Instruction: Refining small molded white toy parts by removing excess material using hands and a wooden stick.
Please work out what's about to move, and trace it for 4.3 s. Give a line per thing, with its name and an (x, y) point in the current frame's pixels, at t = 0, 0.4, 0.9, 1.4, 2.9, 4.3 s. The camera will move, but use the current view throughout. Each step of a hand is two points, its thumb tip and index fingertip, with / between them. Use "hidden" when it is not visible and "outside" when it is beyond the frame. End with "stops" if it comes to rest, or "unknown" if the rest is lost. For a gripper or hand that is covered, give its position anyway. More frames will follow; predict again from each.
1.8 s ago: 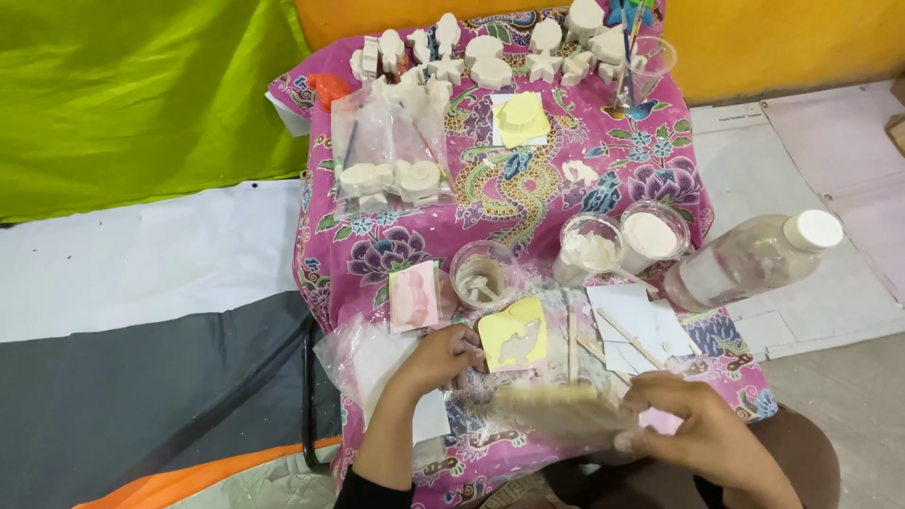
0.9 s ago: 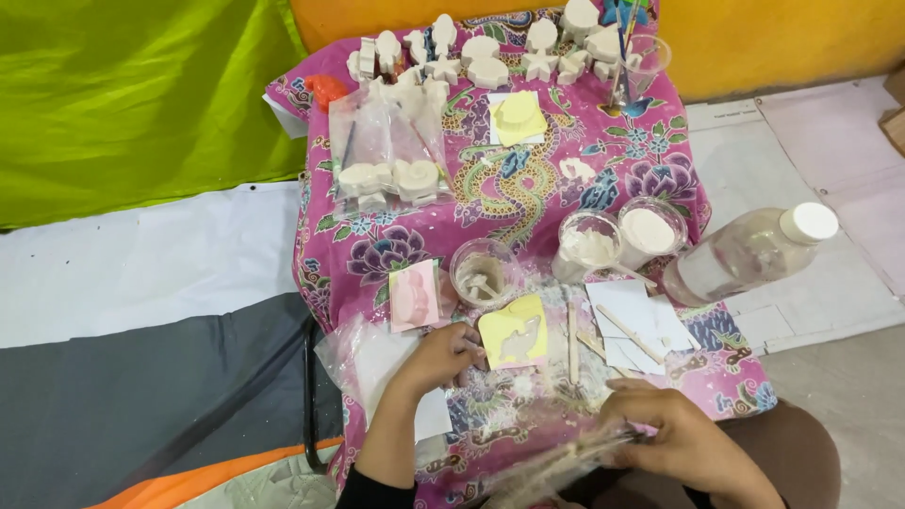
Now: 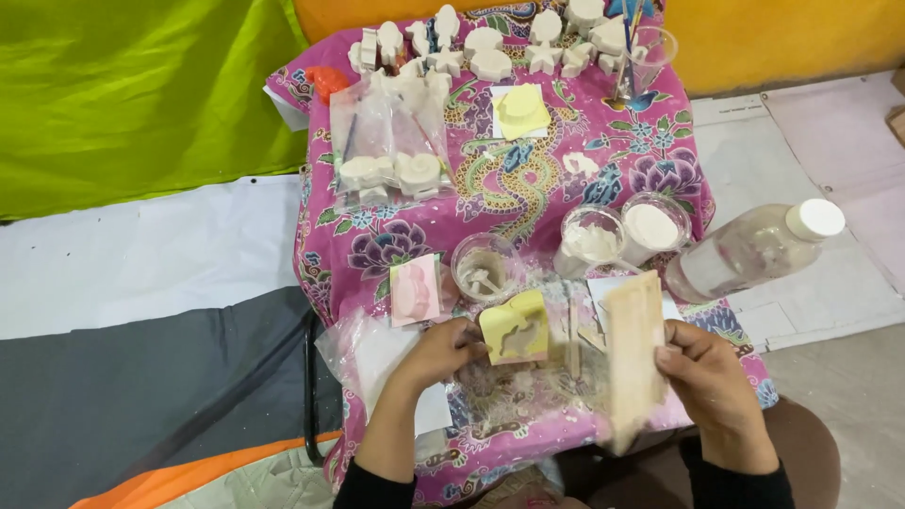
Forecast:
wooden craft-stick board: (633, 358) (604, 332) (593, 342) (615, 372) (607, 320) (599, 319)
right hand: (658, 357)/(640, 341) (638, 347)/(647, 350) (634, 348)/(644, 351) (653, 355)/(649, 354) (649, 333)/(661, 315) (640, 332)/(650, 314)

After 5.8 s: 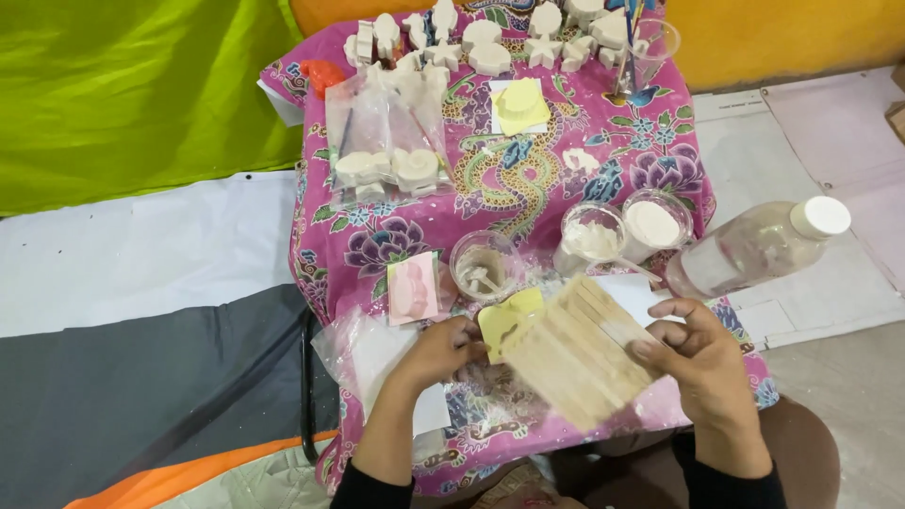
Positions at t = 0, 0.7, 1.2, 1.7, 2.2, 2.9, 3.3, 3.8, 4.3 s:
wooden craft-stick board: (583, 352) (587, 343) (588, 326) (610, 300) (592, 335) (545, 407) (594, 359) (608, 310) (557, 373)
right hand: (644, 346)/(654, 311) (648, 332)/(667, 295) (651, 322)/(672, 291) (646, 318)/(667, 288) (628, 376)/(633, 341) (615, 415)/(611, 399) (617, 394)/(617, 380) (628, 365)/(640, 354) (619, 392)/(636, 400)

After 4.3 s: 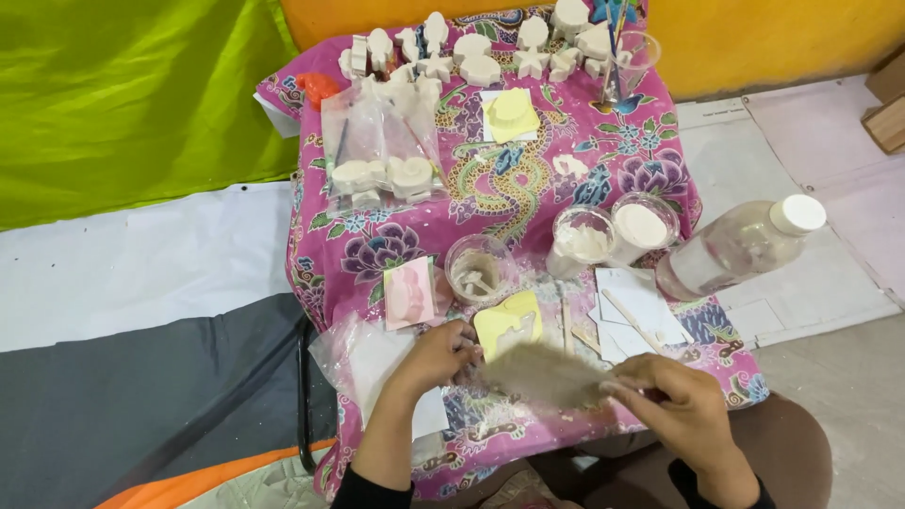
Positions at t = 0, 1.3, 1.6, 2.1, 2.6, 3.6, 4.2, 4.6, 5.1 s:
wooden craft-stick board: (549, 376) (547, 435) (558, 356) (550, 378) (562, 394) (590, 365) (601, 321) (604, 339) (604, 339)
left hand: (477, 353)/(475, 344) (475, 355)/(475, 346) (476, 355)/(474, 343) (480, 355)/(474, 346) (479, 353)/(473, 344) (477, 352)/(471, 333) (481, 355)/(478, 324) stops
right hand: (609, 393)/(625, 400) (600, 417)/(614, 425) (623, 382)/(636, 386) (624, 372)/(633, 377) (629, 370)/(636, 370) (661, 344)/(665, 343) (561, 342)/(563, 331) (549, 336)/(541, 319) (551, 331)/(549, 306)

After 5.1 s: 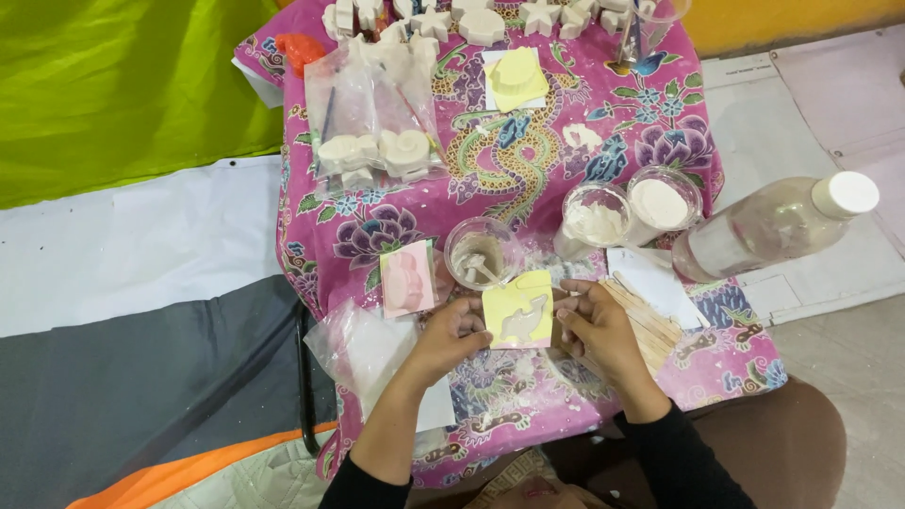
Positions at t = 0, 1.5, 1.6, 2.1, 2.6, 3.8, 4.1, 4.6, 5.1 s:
white paper square: (642, 276) (654, 299) (649, 310) (615, 317) (546, 365) (558, 419) (534, 352) (519, 319) (515, 320)
left hand: (490, 337)/(488, 306) (483, 332)/(479, 302) (485, 333)/(478, 305) (482, 333)/(467, 304) (553, 421)/(502, 338) (519, 417)/(529, 400) (514, 356)/(491, 332) (506, 322)/(476, 297) (499, 324)/(463, 298)
right hand: (564, 314)/(562, 287) (684, 314)/(687, 296) (672, 321)/(689, 288) (646, 341)/(645, 339) (581, 400)/(574, 377) (576, 409)/(579, 396) (557, 352)/(563, 340) (541, 320)/(545, 298) (540, 319)/(533, 304)

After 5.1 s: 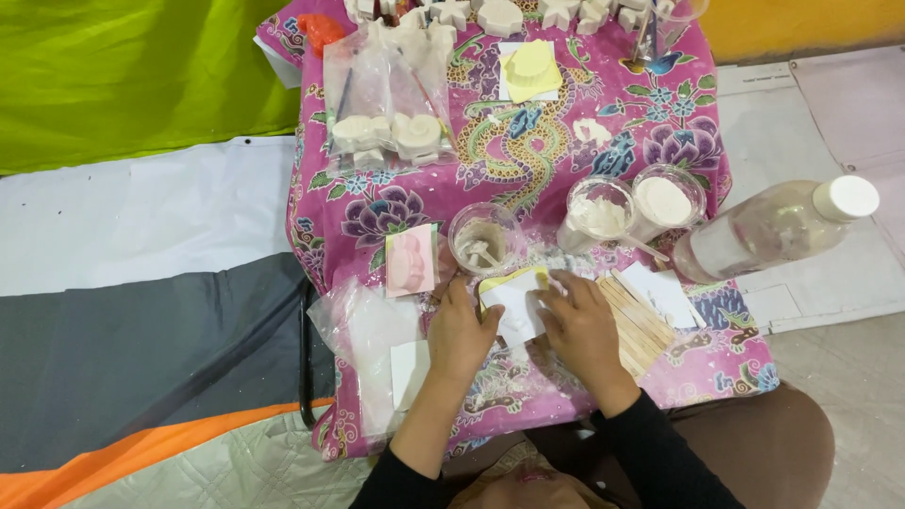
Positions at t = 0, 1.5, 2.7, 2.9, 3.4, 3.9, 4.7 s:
left hand: (499, 312)/(465, 284) (493, 306)/(469, 287) (494, 303)/(490, 299) stops
right hand: (540, 309)/(534, 294) (539, 325)/(544, 303) (522, 331)/(518, 305) (499, 351)/(507, 304) (523, 334)/(536, 289) (550, 321)/(557, 299) (493, 354)/(501, 302)

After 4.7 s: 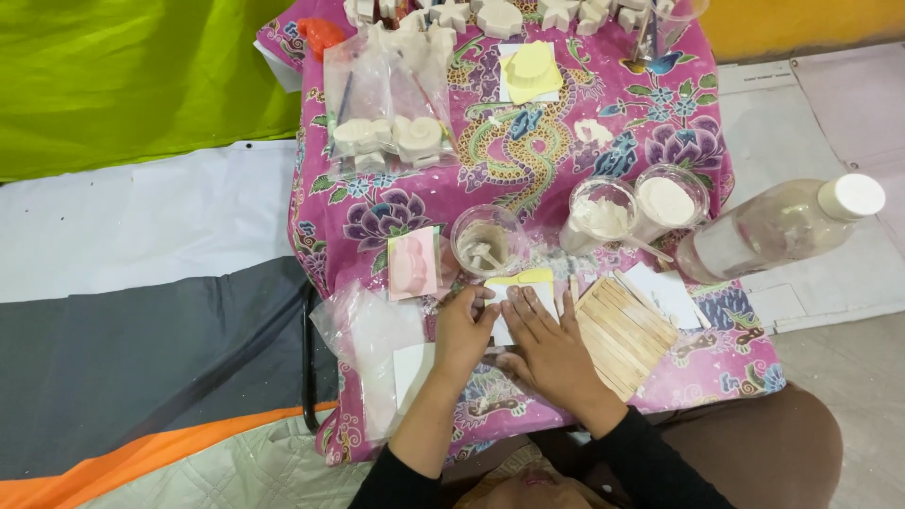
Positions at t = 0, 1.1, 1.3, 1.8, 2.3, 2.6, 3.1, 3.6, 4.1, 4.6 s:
yellow mold with plaster figure: (519, 284) (520, 287) (519, 285) (537, 297) (579, 300) (565, 317) (582, 126) (617, 84) (616, 114) (622, 114)
white paper square: (508, 315) (516, 314) (517, 314) (545, 320) (531, 316) (561, 364) (583, 176) (617, 122) (620, 144) (647, 125)
left hand: (496, 310)/(493, 300) (507, 316)/(498, 305) (507, 316)/(499, 305) (547, 333)/(550, 317) (600, 358)/(595, 314) (552, 334)/(542, 297) (574, 115)/(542, 92) (610, 88)/(579, 90) (614, 113)/(583, 113) (614, 103)/(581, 95)
right hand: (495, 356)/(503, 304) (521, 353)/(531, 308) (522, 352)/(532, 309) (567, 338)/(548, 309) (594, 328)/(574, 331) (574, 351)/(572, 334) (617, 134)/(612, 125) (630, 85)/(652, 70) (628, 115)/(643, 95) (627, 80)/(640, 68)

